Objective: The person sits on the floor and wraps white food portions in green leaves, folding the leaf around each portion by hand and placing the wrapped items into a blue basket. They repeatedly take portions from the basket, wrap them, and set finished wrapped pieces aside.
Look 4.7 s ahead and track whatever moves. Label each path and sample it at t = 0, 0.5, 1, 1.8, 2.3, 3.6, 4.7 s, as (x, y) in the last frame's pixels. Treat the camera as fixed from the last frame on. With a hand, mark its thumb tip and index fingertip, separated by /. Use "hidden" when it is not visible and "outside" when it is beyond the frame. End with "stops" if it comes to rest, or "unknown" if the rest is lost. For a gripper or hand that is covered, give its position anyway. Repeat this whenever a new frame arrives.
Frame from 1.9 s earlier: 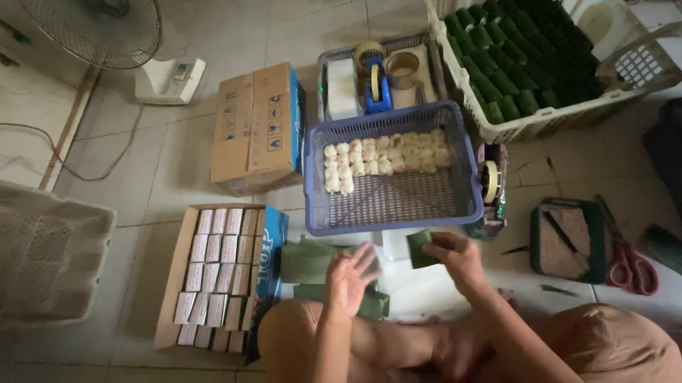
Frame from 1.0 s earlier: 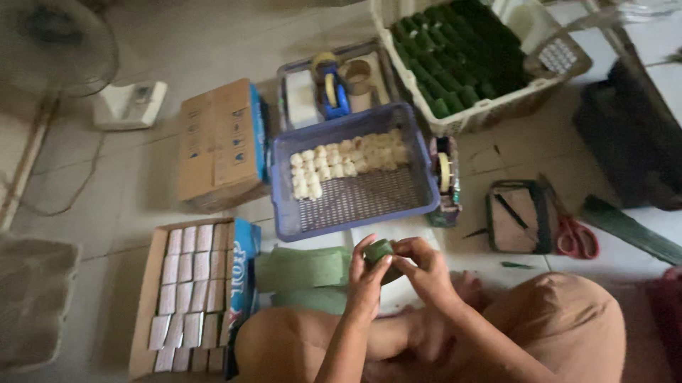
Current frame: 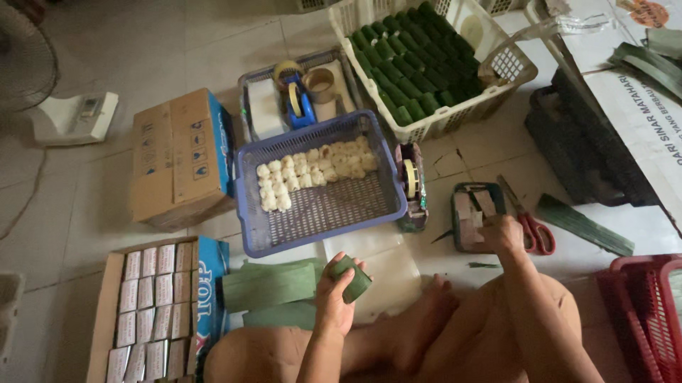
green leaf-wrapped packet: (351, 279) (340, 289) (329, 296) (341, 285) (333, 280) (359, 259) (286, 299)
small printed paper label: (482, 218) (481, 224) (479, 227) (368, 273) (335, 275) hidden hidden
left hand: (351, 273)/(342, 254) (343, 284)/(331, 264) (328, 292)/(315, 271) (343, 286)/(326, 256) (338, 267)/(323, 251) (359, 268)/(353, 265) (290, 308)/(279, 306)
right hand: (469, 232)/(479, 222) (481, 219)/(489, 214) (483, 221)/(488, 217) (377, 268)/(374, 257) (360, 273)/(347, 260) (417, 226)/(420, 223) (326, 266)/(315, 266)

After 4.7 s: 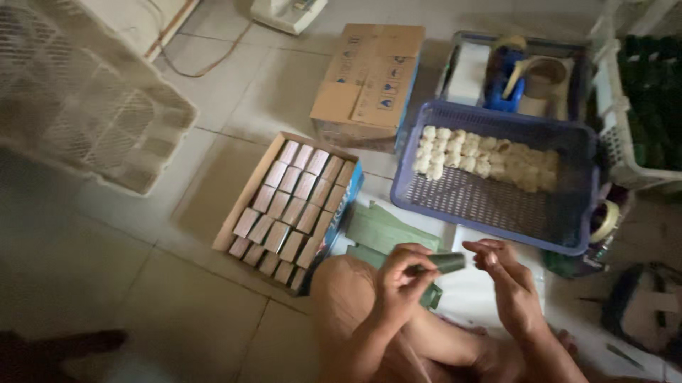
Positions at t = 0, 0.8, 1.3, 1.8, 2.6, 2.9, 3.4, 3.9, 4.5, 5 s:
green leaf-wrapped packet: (441, 263) (436, 274) (457, 266) (479, 272) (404, 260) (295, 260) (312, 268) (315, 272) hidden hidden
small printed paper label: hidden hidden hidden hidden (405, 261) (296, 259) (312, 268) (315, 272) hidden hidden
left hand: (439, 273)/(431, 265) (427, 275)/(422, 266) (453, 287)/(455, 283) (476, 287)/(472, 279) (402, 269)/(393, 249) (300, 272)/(286, 270) (303, 267)/(288, 266) (308, 282)/(298, 271) (313, 227)/(307, 234) (489, 314)/(492, 311)
right hand: (489, 257)/(468, 249) (477, 257)/(465, 257) (512, 279)/(510, 269) (483, 282)/(507, 272) (419, 284)/(416, 232) (401, 259)/(399, 231) (328, 242)/(327, 231) (323, 233)/(321, 233) (335, 234)/(330, 225) (528, 286)/(529, 280)

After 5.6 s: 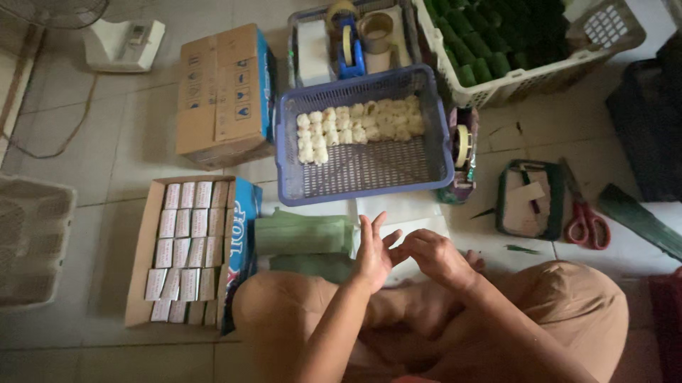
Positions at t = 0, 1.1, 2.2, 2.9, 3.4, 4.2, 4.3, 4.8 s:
white food portion: (321, 155) (321, 155) (316, 145) (382, 191) (368, 225) (372, 227) (376, 227) (375, 244)
translucent plastic wrapping sheet: (413, 243) (404, 245) (297, 147) (385, 182) (388, 201) (384, 215) (377, 224) (374, 241)
left hand: (360, 219)/(388, 213) (405, 252)/(402, 246) (330, 159)/(316, 145) (372, 195)/(371, 190) (352, 218)/(376, 193) (384, 236)/(388, 210) (383, 241)/(387, 210) (363, 229)/(374, 222)
right hand: (413, 253)/(404, 251) (448, 227)/(453, 228) (416, 254)/(417, 246) (394, 219)/(404, 189) (382, 246)/(383, 223) (382, 251)/(396, 217) (384, 247)/(396, 220) (382, 248)/(387, 221)

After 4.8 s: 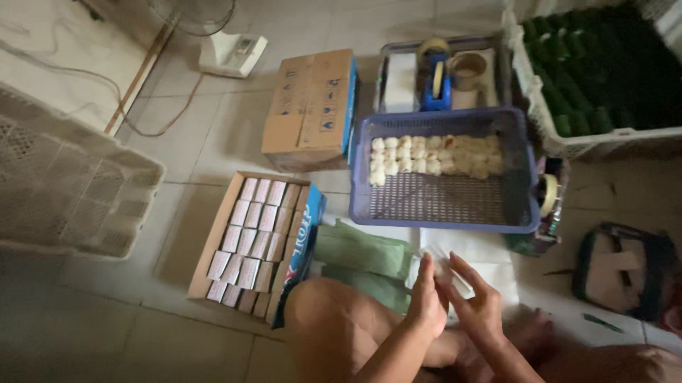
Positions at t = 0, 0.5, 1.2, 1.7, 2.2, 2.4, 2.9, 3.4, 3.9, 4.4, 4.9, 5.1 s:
white food portion: (441, 277) (437, 272) (488, 280) (417, 266) (440, 266) (420, 270) hidden hidden hidden hidden hidden hidden
translucent plastic wrapping sheet: (441, 273) (437, 272) (486, 279) (416, 265) (437, 264) (417, 268) hidden hidden hidden hidden hidden hidden
green banana leaf wrapper: (362, 249) (362, 249) (354, 239) (382, 261) (378, 261) (389, 278) (450, 294) (447, 262) (443, 272) (478, 266) (471, 250) (472, 252)
left hand: (428, 259)/(439, 254) (404, 270)/(392, 251) (334, 225)/(326, 218) (385, 246)/(378, 242) (365, 238)/(366, 234) (373, 238)/(403, 249) (428, 254)/(438, 242) (437, 268)/(422, 237) (439, 272)/(418, 243) (433, 245)/(416, 227) (431, 242)/(422, 236) (434, 242)/(426, 241)
right hand: (446, 282)/(455, 256) (449, 268)/(438, 259) (492, 283)/(498, 273) (433, 269)/(429, 258) (454, 270)/(454, 260) (430, 272)/(427, 259) (451, 278)/(444, 266) (443, 272)/(458, 249) (448, 278)/(453, 262) (473, 270)/(480, 254) (464, 250)/(472, 238) (464, 252)/(470, 241)

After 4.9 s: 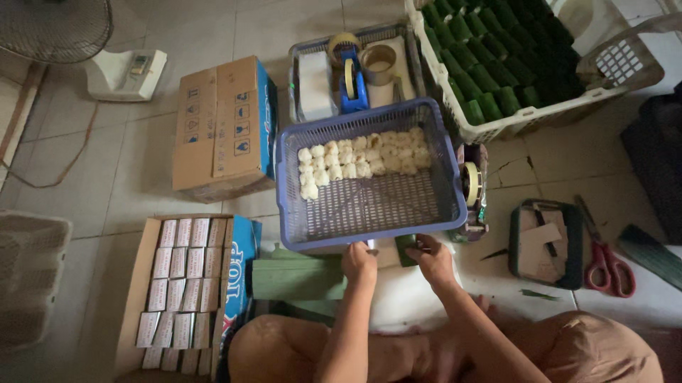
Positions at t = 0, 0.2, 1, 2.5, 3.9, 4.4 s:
green banana leaf wrapper: (408, 250) (409, 251) (407, 245) (385, 282) (390, 299) (370, 298)
clear outer plastic film: (375, 248) (377, 249) (336, 267) (385, 282) (390, 299) (370, 298)
small printed paper label: (540, 235) (540, 235) (540, 235) (540, 235) (554, 242) (401, 314)
left hand: (375, 243)/(365, 239) (377, 243)/(369, 243) (327, 256)/(323, 261) (395, 278)/(388, 262) (397, 294)/(386, 272) (383, 298)/(367, 265)
right hand: (405, 247)/(412, 232) (406, 249)/(411, 235) (402, 240)/(413, 233) (507, 241)/(510, 241) (552, 224)/(558, 224) (419, 305)/(417, 301)

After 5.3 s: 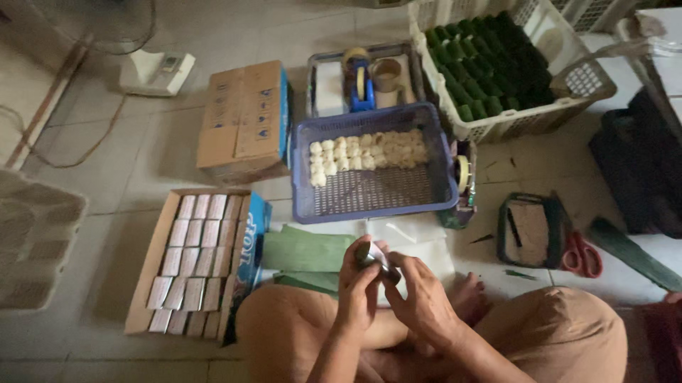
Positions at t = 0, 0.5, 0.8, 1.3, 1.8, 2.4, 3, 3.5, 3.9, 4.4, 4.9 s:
green banana leaf wrapper: (376, 263) (412, 267) (414, 252) (392, 239) (380, 265) (243, 285) (211, 319) (210, 320) (210, 309) (211, 295) (211, 295)
clear outer plastic film: (376, 263) (410, 269) (411, 255) (393, 240) (383, 265) (253, 283) (219, 318) (216, 320) hidden hidden hidden
small printed paper label: (379, 259) hidden hidden hidden hidden (247, 283) (213, 319) (211, 320) (211, 309) (211, 295) (211, 295)
left hand: (371, 266)/(366, 244) (397, 259)/(396, 257) (400, 251)/(399, 247) (393, 255)/(392, 252) (392, 265)/(386, 261) (264, 297)/(244, 285) (224, 308)/(210, 312) (217, 329)/(205, 321) (239, 273)/(234, 271) (423, 281)/(424, 278) (414, 278)/(404, 277)
right hand: (387, 284)/(388, 253) (464, 208)/(464, 207) (466, 213)/(462, 214) (441, 234)/(436, 229) (405, 265)/(398, 248) (339, 263)/(334, 230) (361, 258)/(358, 242) (382, 271)/(379, 255) (437, 254)/(438, 241) (439, 250)/(441, 247) (434, 248)/(435, 245)

